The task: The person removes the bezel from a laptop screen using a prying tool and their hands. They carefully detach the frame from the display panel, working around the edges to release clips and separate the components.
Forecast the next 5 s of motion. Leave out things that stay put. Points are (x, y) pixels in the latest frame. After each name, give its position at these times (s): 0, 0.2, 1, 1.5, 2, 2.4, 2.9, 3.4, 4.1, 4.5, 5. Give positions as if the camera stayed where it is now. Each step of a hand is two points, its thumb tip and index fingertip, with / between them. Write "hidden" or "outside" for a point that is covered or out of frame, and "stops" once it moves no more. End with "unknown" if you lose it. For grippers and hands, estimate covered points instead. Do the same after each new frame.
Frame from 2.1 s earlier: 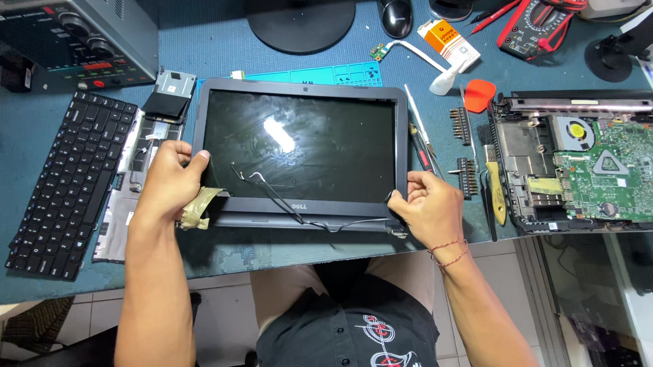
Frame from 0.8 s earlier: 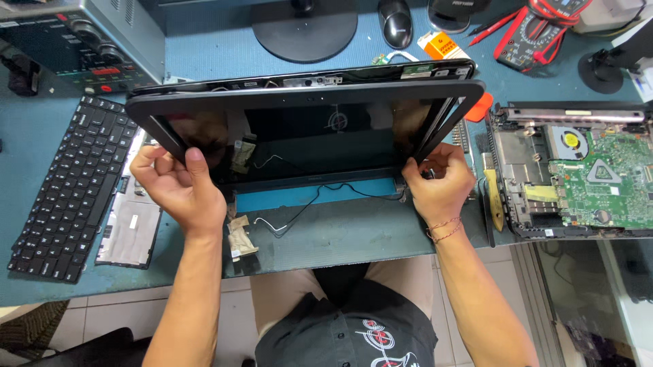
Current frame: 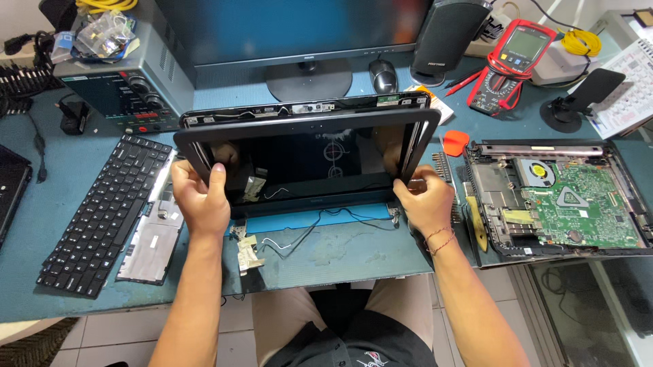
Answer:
Dell laptop screen assembly with bezel: (308, 157) (308, 160) (308, 168) (293, 168) (286, 194) (295, 218) (304, 239) (312, 243) (290, 227) (284, 222) (285, 220)
left hand: (217, 164)/(202, 171) (215, 165)/(199, 170) (226, 184)/(199, 182) (184, 222)/(197, 214) (219, 274)/(208, 259) (264, 323)/(232, 298) (301, 348)/(299, 338) (314, 352)/(308, 328) (289, 334)/(269, 301) (276, 320)/(279, 326) (346, 307)/(334, 308)
right hand: (399, 184)/(410, 182) (399, 182)/(408, 179) (404, 186)/(415, 178) (389, 165)/(397, 150) (383, 158)/(376, 138) (355, 152)/(343, 134) (337, 159)/(316, 152) (316, 179)/(307, 158) (382, 306)/(384, 287) (358, 305)/(361, 286) (355, 306)/(359, 289)

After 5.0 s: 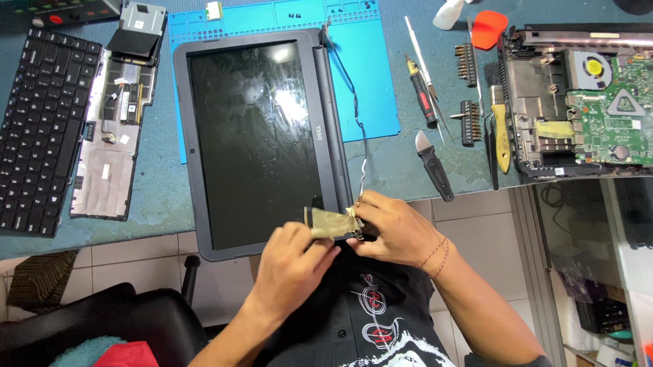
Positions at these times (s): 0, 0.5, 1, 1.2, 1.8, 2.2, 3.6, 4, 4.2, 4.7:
left hand: (338, 244)/(324, 246) (338, 236)/(326, 234) (335, 237)/(326, 233) (335, 237)/(323, 236) (340, 236)/(322, 243) (340, 240)/(339, 232) (356, 229)/(337, 241) (351, 228)/(335, 236) (347, 226)/(331, 240) (348, 226)/(344, 229)
right hand: (350, 240)/(354, 222) (349, 242)/(351, 220) (349, 244)/(353, 225) (350, 244)/(352, 225) (363, 233)/(358, 220) (366, 228)/(362, 216) (358, 232)/(356, 221) (357, 231)/(354, 223) (359, 226)/(357, 224) (353, 236)/(351, 216)

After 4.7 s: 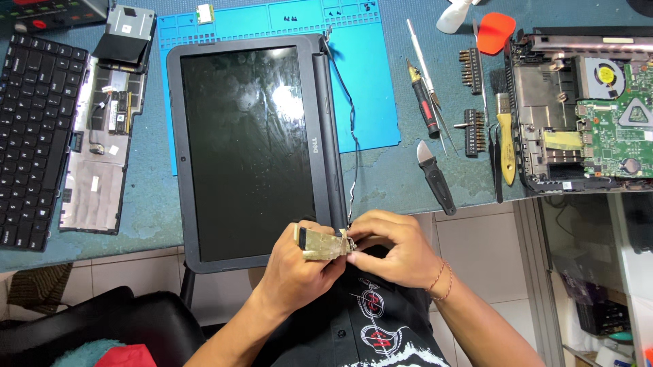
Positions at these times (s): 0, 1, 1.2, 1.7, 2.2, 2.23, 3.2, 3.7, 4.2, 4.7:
Dell laptop screen assembly with bezel: (254, 152) (257, 148) (259, 143) (269, 141) (269, 136) (269, 136) (259, 147) (249, 148) stops
left hand: (344, 246)/(339, 250) (354, 250)/(343, 247) (351, 249)/(348, 242) (359, 249)/(355, 235) (358, 245)/(352, 232) (357, 245)/(351, 232) (357, 229)/(348, 237) (350, 227)/(339, 244) (351, 231)/(340, 248) (348, 235)/(338, 251)
right hand: (349, 255)/(347, 235) (360, 240)/(355, 224) (354, 244)/(352, 227) (359, 249)/(360, 231) (361, 244)/(358, 233) (361, 244)/(358, 234) (368, 233)/(359, 222) (367, 231)/(357, 223) stops

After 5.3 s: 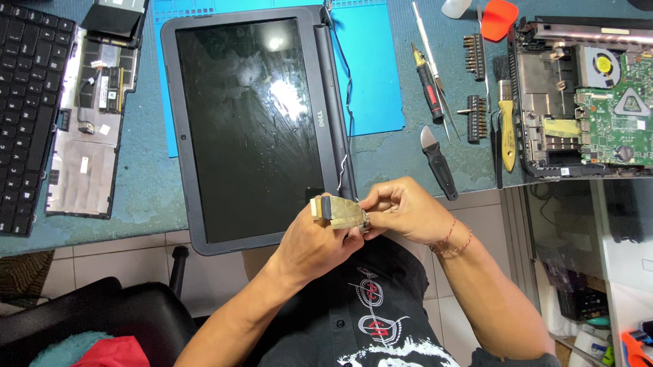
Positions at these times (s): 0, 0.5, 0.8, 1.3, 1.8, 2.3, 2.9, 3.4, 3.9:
left hand: (358, 218)/(347, 231) (357, 221)/(337, 222) (353, 219)/(336, 225) (354, 221)/(344, 223) (354, 230)/(347, 225) (353, 226)/(345, 222) (343, 229)/(330, 224) (240, 211)/(248, 211) (201, 167)/(183, 156)
right hand: (363, 219)/(359, 212) (362, 222)/(356, 213) (360, 222)/(356, 213) (359, 223)/(356, 216) (357, 225)/(353, 217) (361, 224)/(351, 214) (355, 233)/(353, 212) (373, 109)/(371, 103) (339, 99)/(349, 95)

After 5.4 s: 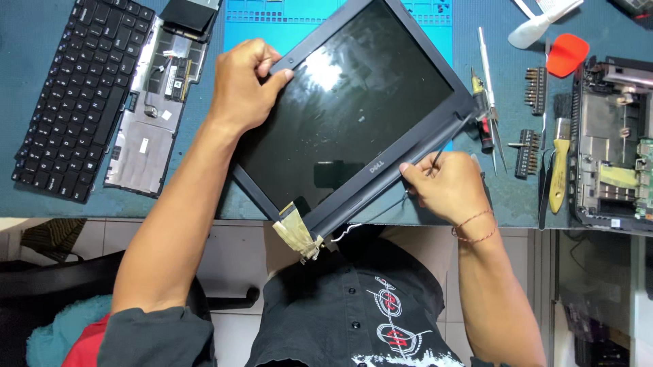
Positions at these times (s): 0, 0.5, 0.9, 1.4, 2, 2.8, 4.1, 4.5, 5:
Dell laptop screen assembly with bezel: (342, 112) (337, 111) (339, 115) (331, 122) (311, 114) (323, 109) (336, 102) (337, 91) (336, 92)
left hand: (289, 73)/(257, 76) (287, 70)/(275, 76) (276, 73)/(279, 80) (286, 71)/(287, 73) (263, 55)/(280, 55) (291, 135)/(285, 100) (415, 183)/(424, 138) (418, 177)/(426, 142) (415, 184)/(424, 145)
right hand: (403, 166)/(415, 188) (399, 165)/(416, 189) (399, 167)/(417, 191) (432, 93)/(448, 76) (418, 110)/(433, 122) (422, 125)/(439, 141) (446, 150)/(441, 152) (437, 161)/(452, 163) (446, 162)/(445, 161)

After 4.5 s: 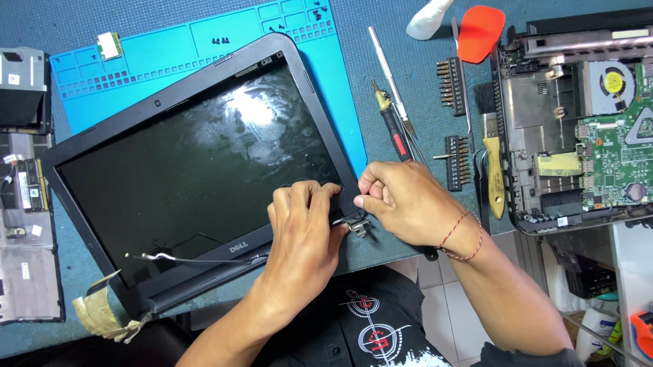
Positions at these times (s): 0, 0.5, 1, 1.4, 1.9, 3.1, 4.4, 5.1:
Dell laptop screen assembly with bezel: (204, 173) (203, 174) (223, 177) (236, 181) (240, 182) (223, 185) (210, 182) (204, 190)
black-handled metal prying tool: (428, 251) (428, 251) (425, 217) (434, 223) (408, 227) (403, 251) (384, 277) (382, 288)
left hand: (340, 227)/(337, 189) (339, 234)/(336, 192) (341, 234)/(340, 192) (346, 230)/(359, 218) (355, 226)/(373, 200) (348, 239)/(363, 203) (323, 237)/(317, 201) (332, 239)/(309, 210)
right hand: (357, 200)/(372, 202) (366, 202)/(366, 198) (404, 219)/(416, 198) (403, 219)/(403, 202) (382, 228)/(380, 218) (384, 240)/(382, 228) (369, 244)/(362, 231) (364, 257)/(361, 237)

